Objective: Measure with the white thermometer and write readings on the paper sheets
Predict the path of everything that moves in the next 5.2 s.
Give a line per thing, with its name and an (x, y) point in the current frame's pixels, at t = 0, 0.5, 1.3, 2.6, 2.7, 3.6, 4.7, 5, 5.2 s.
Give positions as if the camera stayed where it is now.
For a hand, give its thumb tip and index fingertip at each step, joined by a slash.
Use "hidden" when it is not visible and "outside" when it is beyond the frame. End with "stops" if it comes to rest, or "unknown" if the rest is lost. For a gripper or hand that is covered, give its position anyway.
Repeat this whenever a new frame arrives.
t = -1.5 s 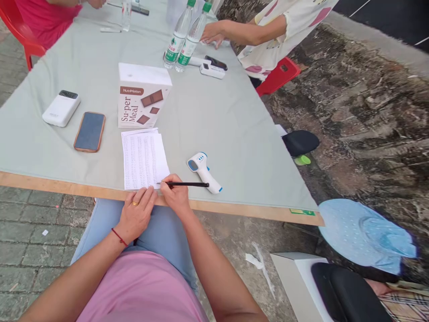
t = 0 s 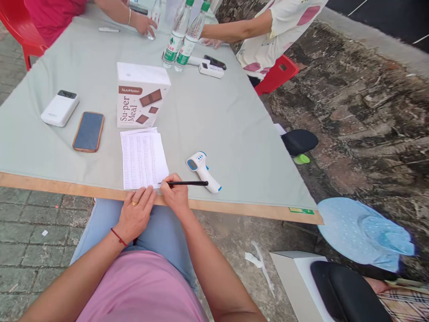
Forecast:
black pen: (184, 183) (144, 167) (132, 144) stops
white and blue infrared thermometer: (203, 172) (203, 172) (197, 164) (158, 119) (158, 119) (158, 123) (192, 142) (195, 152) (196, 155)
white and brown Super Meal box: (141, 96) (141, 96) (135, 100) (141, 112) (141, 113) (138, 116) (139, 118) (136, 113) (129, 102)
white paper sheets: (143, 158) (139, 159) (139, 159) (139, 159) (139, 159) (139, 159) (139, 159) (139, 159) (137, 147)
left hand: (149, 208)/(157, 192) (147, 215)/(154, 199) (128, 120)/(117, 103) (127, 129)/(126, 121) (127, 128)/(127, 120) (126, 132)/(124, 122) (125, 129)/(122, 121) (124, 129)/(117, 116) (120, 124)/(110, 112)
right hand: (165, 182)/(165, 186) (158, 164)/(153, 159) (189, 168)/(191, 169) (148, 130)/(147, 138) (148, 130)/(146, 137) (149, 135)/(146, 141) (187, 151)/(189, 147) (177, 150)/(180, 141) (145, 154)/(143, 146)

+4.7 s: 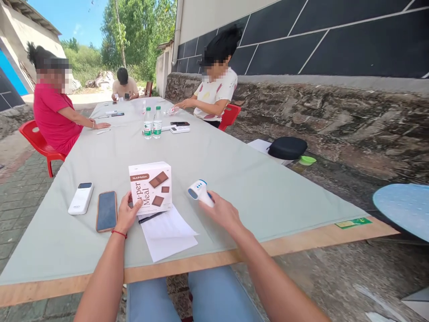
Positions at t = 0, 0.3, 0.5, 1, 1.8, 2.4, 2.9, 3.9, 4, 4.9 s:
black pen: (152, 216) (152, 216) (152, 216) (144, 210) (165, 226) (168, 214) (190, 212) (195, 214) (197, 213) (206, 197)
white and blue infrared thermometer: (202, 193) (210, 202) (213, 204) stops
white and brown Super Meal box: (151, 189) (147, 186) (140, 179) (128, 179) (131, 169) (134, 170) stops
white paper sheets: (167, 233) (167, 233) (161, 221) (154, 219) (166, 221) (174, 224) (176, 227) (171, 226) (172, 226) (171, 213)
left hand: (142, 199)/(136, 191) (140, 199)/(131, 189) (136, 196)/(125, 187) (123, 191)/(115, 186) (124, 181)/(113, 175) (134, 200)/(135, 196) (144, 212)/(150, 213) (134, 201)/(131, 197) (135, 202)/(135, 197) (155, 215)/(158, 210)
right hand: (202, 202)/(202, 197) (192, 203)/(191, 194) (165, 215)/(160, 207) (152, 215)/(147, 206) (168, 224)/(161, 220) (172, 215)/(167, 217) (178, 213)/(176, 201) (184, 210)/(184, 210) (184, 210)/(184, 211) (184, 197)/(184, 199)

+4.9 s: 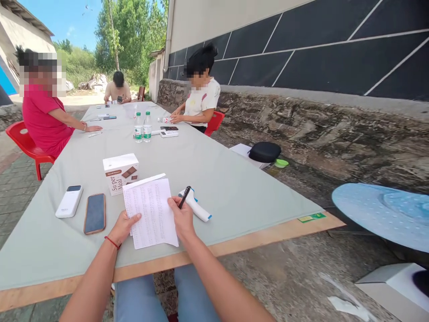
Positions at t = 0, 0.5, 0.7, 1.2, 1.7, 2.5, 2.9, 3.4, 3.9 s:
black pen: (184, 198) (172, 206) (163, 207) (159, 208) (182, 217) (177, 227) stops
left hand: (142, 216)/(146, 211) (140, 213)/(144, 209) (138, 213)/(139, 209) (132, 212)/(118, 201) (150, 235)/(150, 226) (153, 238)/(152, 228) stops
right hand: (169, 199)/(169, 201) (162, 210)/(163, 212) (159, 211)/(161, 217) (160, 210)/(158, 205) (167, 208)/(158, 213) (162, 234)/(162, 236) stops

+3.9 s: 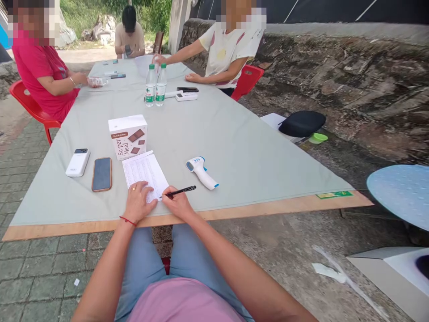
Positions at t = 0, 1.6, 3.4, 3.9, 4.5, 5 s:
black pen: (178, 191) (179, 193) (163, 157) stops
white and blue infrared thermometer: (202, 174) (202, 174) (171, 178) (172, 198) (168, 183) (166, 180)
white and brown Super Meal box: (129, 137) (129, 137) (110, 140) (134, 161) (140, 166) (147, 172)
white paper sheets: (145, 175) (145, 176) (146, 201) stops
left hand: (154, 199)/(153, 191) (155, 199)/(153, 191) (112, 156)/(101, 147) (130, 175)/(121, 164) (135, 181)/(131, 171) (149, 194)/(135, 177)
right hand: (164, 196)/(165, 199) (165, 196)/(166, 198) (176, 186)/(169, 176) (186, 205)/(170, 195) (163, 187)/(155, 182) (156, 188)/(156, 188)

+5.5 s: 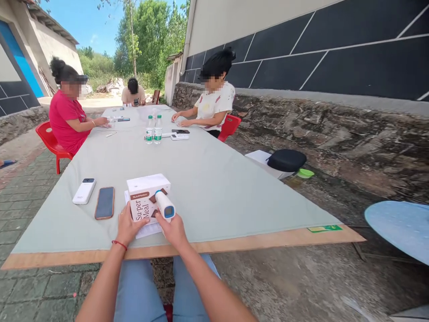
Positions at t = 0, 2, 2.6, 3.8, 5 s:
black pen: (162, 188) (162, 188) (155, 189) (183, 220) (176, 223)
white and blue infrared thermometer: (165, 208) (189, 201) (195, 210) stops
white and brown Super Meal box: (147, 198) hidden (131, 170) stops
white paper sheets: (147, 230) (147, 230) (150, 207) (148, 203) (146, 205)
right hand: (158, 213)/(157, 215) (190, 210)/(189, 201) (156, 196)/(151, 197) (162, 223)/(161, 224) (163, 225)/(162, 227)

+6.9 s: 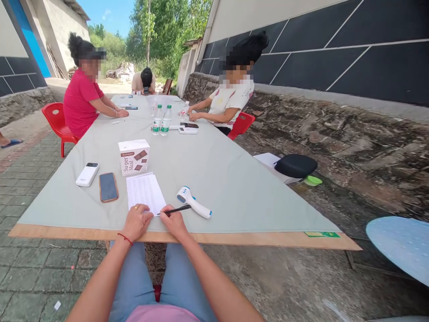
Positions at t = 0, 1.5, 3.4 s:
black pen: (176, 210) (175, 208) (148, 186)
white and blue infrared thermometer: (193, 203) (193, 203) (187, 184)
white and brown Super Meal box: (134, 158) (134, 158) (130, 148)
left hand: (151, 215)/(153, 216) (151, 215)/(153, 215) (128, 162)/(118, 156)
right hand: (163, 213)/(162, 215) (163, 212)/(162, 214) (184, 193)/(185, 191)

